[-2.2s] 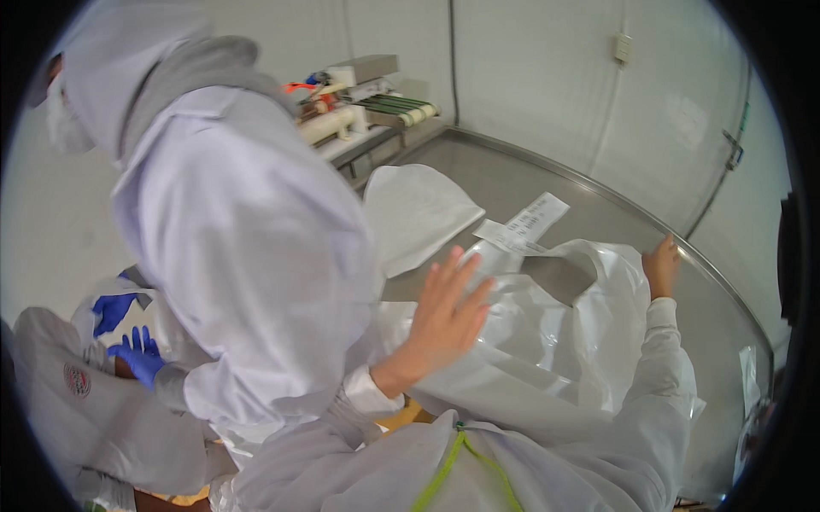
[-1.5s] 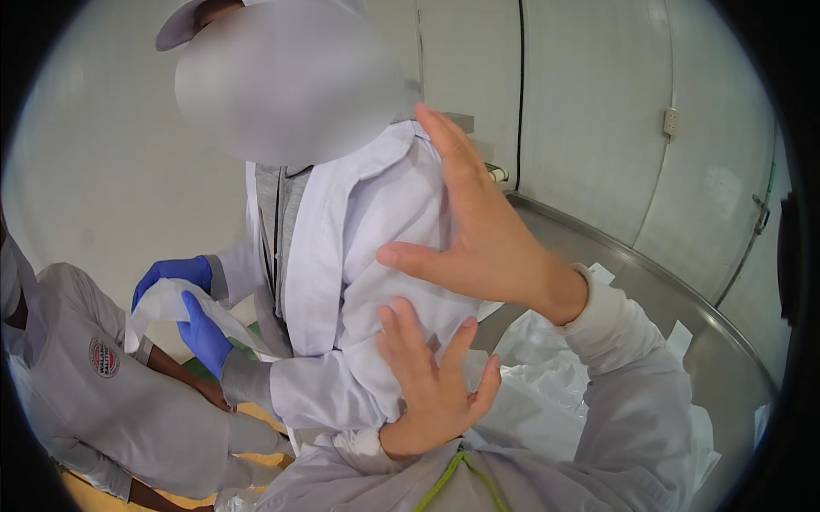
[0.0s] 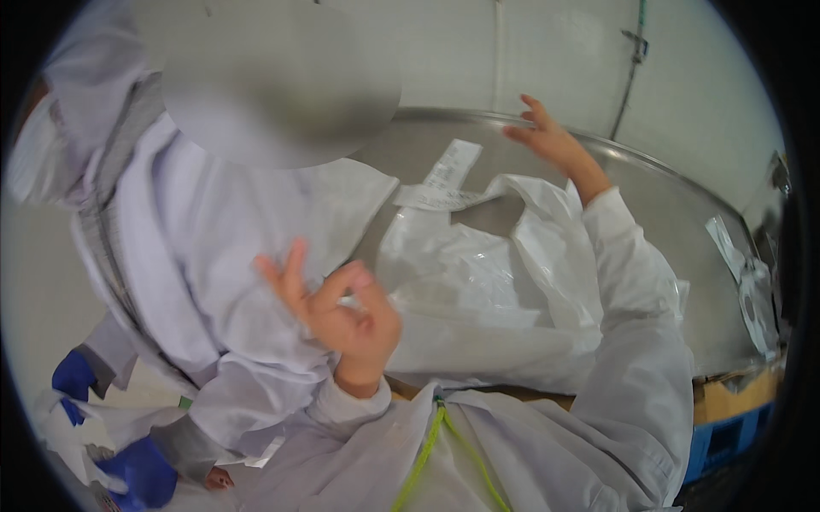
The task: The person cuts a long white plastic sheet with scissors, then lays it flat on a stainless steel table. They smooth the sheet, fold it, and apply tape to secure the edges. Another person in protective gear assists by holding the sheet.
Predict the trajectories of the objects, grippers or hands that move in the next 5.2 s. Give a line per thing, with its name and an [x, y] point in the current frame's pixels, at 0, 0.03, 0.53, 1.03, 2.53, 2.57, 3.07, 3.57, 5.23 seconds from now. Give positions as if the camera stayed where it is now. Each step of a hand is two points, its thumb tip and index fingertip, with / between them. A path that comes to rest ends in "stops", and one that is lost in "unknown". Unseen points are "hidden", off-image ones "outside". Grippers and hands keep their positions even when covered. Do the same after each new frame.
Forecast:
large white plastic sheet: [493, 282] [493, 282] [518, 284] [517, 246] [529, 279] [532, 279] [513, 277] [562, 275] [494, 270]
left hand: [372, 268]/[360, 252] [401, 257]/[391, 240] [426, 247]/[401, 234] [374, 205]/[367, 201] [482, 322]/[493, 295] [487, 327]/[499, 301] [360, 266]/[354, 262] [314, 271]/[301, 255] [335, 264]/[302, 254]
right hand: [511, 134]/[528, 102] [535, 141]/[552, 115] [561, 217]/[577, 186] [599, 152]/[606, 151] [563, 329]/[576, 300] [560, 333]/[573, 302] [640, 301]/[651, 290] [676, 307]/[679, 305] [686, 315]/[689, 312]

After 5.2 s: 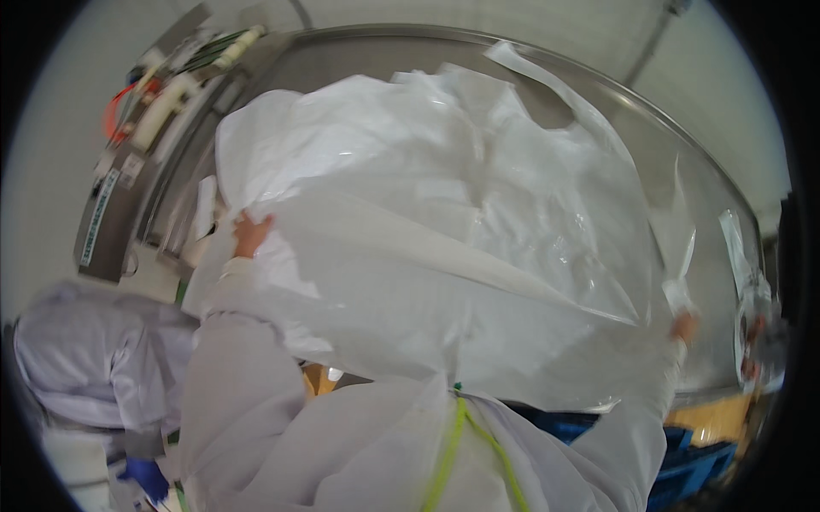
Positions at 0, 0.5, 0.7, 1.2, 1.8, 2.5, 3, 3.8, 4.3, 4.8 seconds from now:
large white plastic sheet: [442, 230] [400, 226] [416, 220] [464, 199] [480, 181] [476, 240] [553, 272] [592, 226] [527, 192] [525, 190]
left hand: [264, 217]/[233, 207] [305, 192]/[275, 170] [370, 174]/[350, 149] [368, 139]/[358, 132] [373, 80]/[363, 77] [233, 231]/[226, 229] [219, 243]/[209, 234] [301, 171]/[290, 151] [471, 89]/[482, 62] [455, 90]/[458, 60]
right hand: [671, 318]/[676, 315] [690, 271]/[700, 258] [625, 220]/[637, 208] [604, 196]/[616, 185] [669, 167]/[669, 168] [648, 376]/[663, 375] [661, 381]/[663, 384] [706, 286]/[709, 282] [630, 147]/[629, 132] [633, 150]/[641, 136]

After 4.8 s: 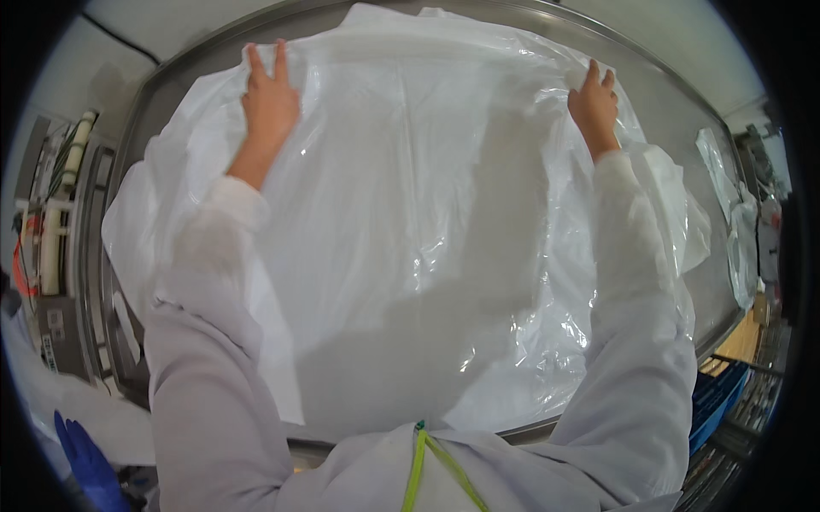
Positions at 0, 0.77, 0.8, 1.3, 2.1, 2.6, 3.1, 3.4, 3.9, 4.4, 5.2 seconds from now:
large white plastic sheet: [416, 218] [240, 362] [238, 376] [243, 395] [243, 395] [243, 395] [243, 395] [243, 395] [269, 328] [340, 226] [312, 256]
left hand: [296, 91]/[284, 51] [190, 345]/[177, 339] [190, 345]/[177, 339] [205, 348]/[185, 343] [239, 380]/[216, 365] [250, 384]/[224, 366] [252, 394]/[229, 377] [179, 391]/[164, 383] [190, 352]/[176, 348] [277, 191]/[269, 161] [210, 269]/[193, 246]
right hand: [580, 87]/[588, 66] [592, 299]/[612, 276] [599, 310]/[621, 292] [622, 312]/[637, 299] [536, 315]/[559, 286] [414, 380]/[422, 346] [418, 373]/[425, 340] [425, 382]/[432, 346] [547, 359]/[572, 335] [463, 236]/[473, 206] [540, 259]/[556, 230]

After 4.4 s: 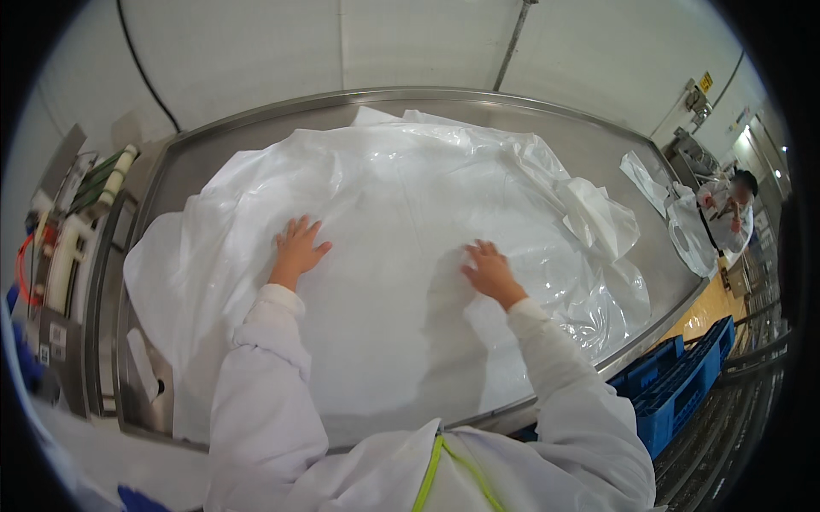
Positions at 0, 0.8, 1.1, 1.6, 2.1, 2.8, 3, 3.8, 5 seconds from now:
large white plastic sheet: [391, 262] [385, 274] [450, 285] [381, 305] [351, 299] [314, 363] [318, 366] [293, 370] [281, 499]
left hand: [327, 245]/[316, 224] [255, 313]/[240, 291] [264, 356]/[255, 331] [284, 378]/[273, 348] [178, 389]/[172, 389] [132, 320]/[133, 321] [135, 319]/[136, 320] [165, 349]/[164, 351] [263, 495]/[302, 475]
right hand: [467, 270]/[470, 249] [522, 277]/[528, 255] [524, 325]/[537, 303] [538, 322]/[555, 303] [348, 446]/[334, 431] [315, 399]/[306, 379] [336, 381]/[319, 369] [283, 409]/[287, 406] outside

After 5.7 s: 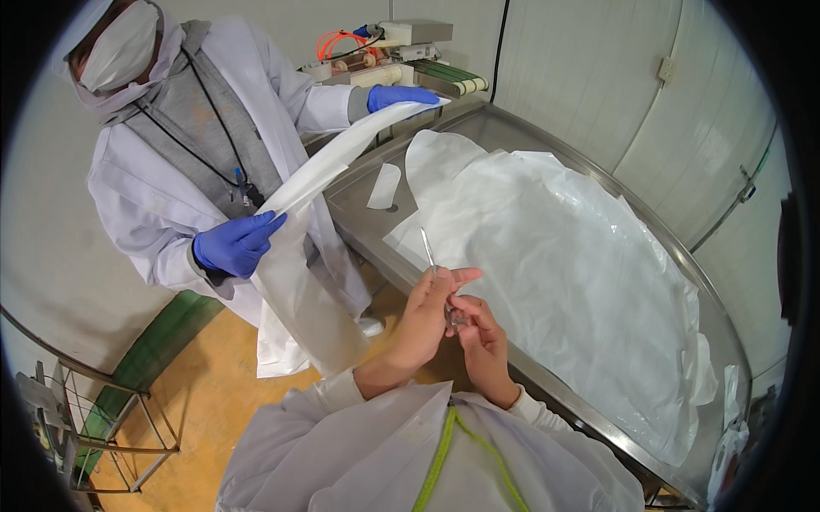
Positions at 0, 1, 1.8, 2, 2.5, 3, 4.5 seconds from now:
white plastic apron piece: [292, 237] [359, 183] [411, 225] [403, 257] [409, 279] [410, 248] [392, 240]
metal scissors: [438, 282] [449, 139] [528, 146] [556, 163] [616, 259] [603, 261] [582, 261]
left hand: [442, 270]/[459, 286] [334, 214]/[326, 199] [360, 288]/[370, 256] [363, 304]/[374, 274] [344, 330]/[350, 306] [315, 245]/[346, 252] [348, 282]/[380, 267]
right hand: [458, 325]/[455, 298] [430, 125]/[430, 133] [504, 148]/[500, 129] [537, 159]/[532, 139] [580, 256]/[589, 240] [563, 278]/[557, 269] [536, 278]/[544, 285]

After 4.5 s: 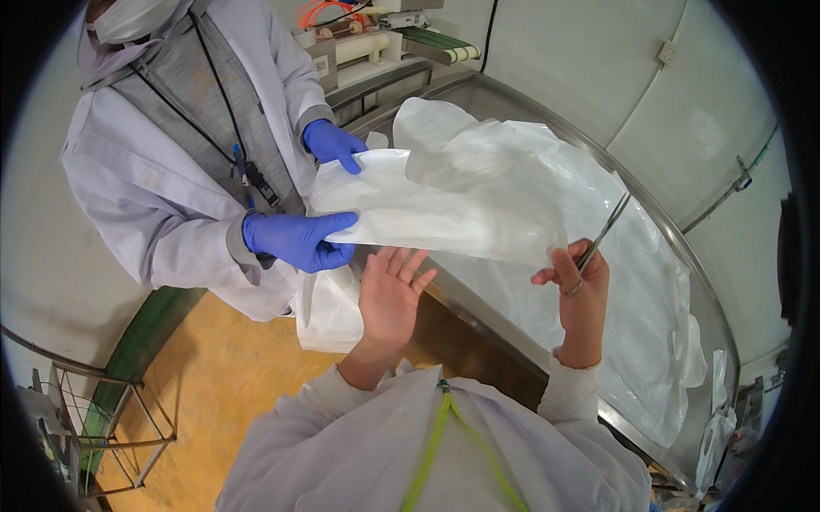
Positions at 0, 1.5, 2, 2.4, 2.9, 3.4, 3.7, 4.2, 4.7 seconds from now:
white plastic apron piece: [410, 211] [255, 281] [262, 268] [265, 263] [273, 264] [270, 260] [268, 261] [264, 264] [260, 276]
metal scissors: [601, 238] [337, 246] [357, 263] [363, 283] [358, 274] [357, 274] [354, 273] [348, 254] [323, 251]
left hand: [366, 256]/[397, 240] [298, 299]/[304, 288] [288, 288]/[298, 302] [304, 286]/[316, 302] [319, 288]/[328, 295] stops
right hand: [558, 252]/[564, 259] [316, 279]/[330, 271] [376, 305]/[337, 278] [398, 314]/[379, 305] [387, 306]/[383, 291] [385, 307]/[383, 292] [384, 306]/[389, 286] [386, 278]/[390, 253] [364, 268]/[363, 237]

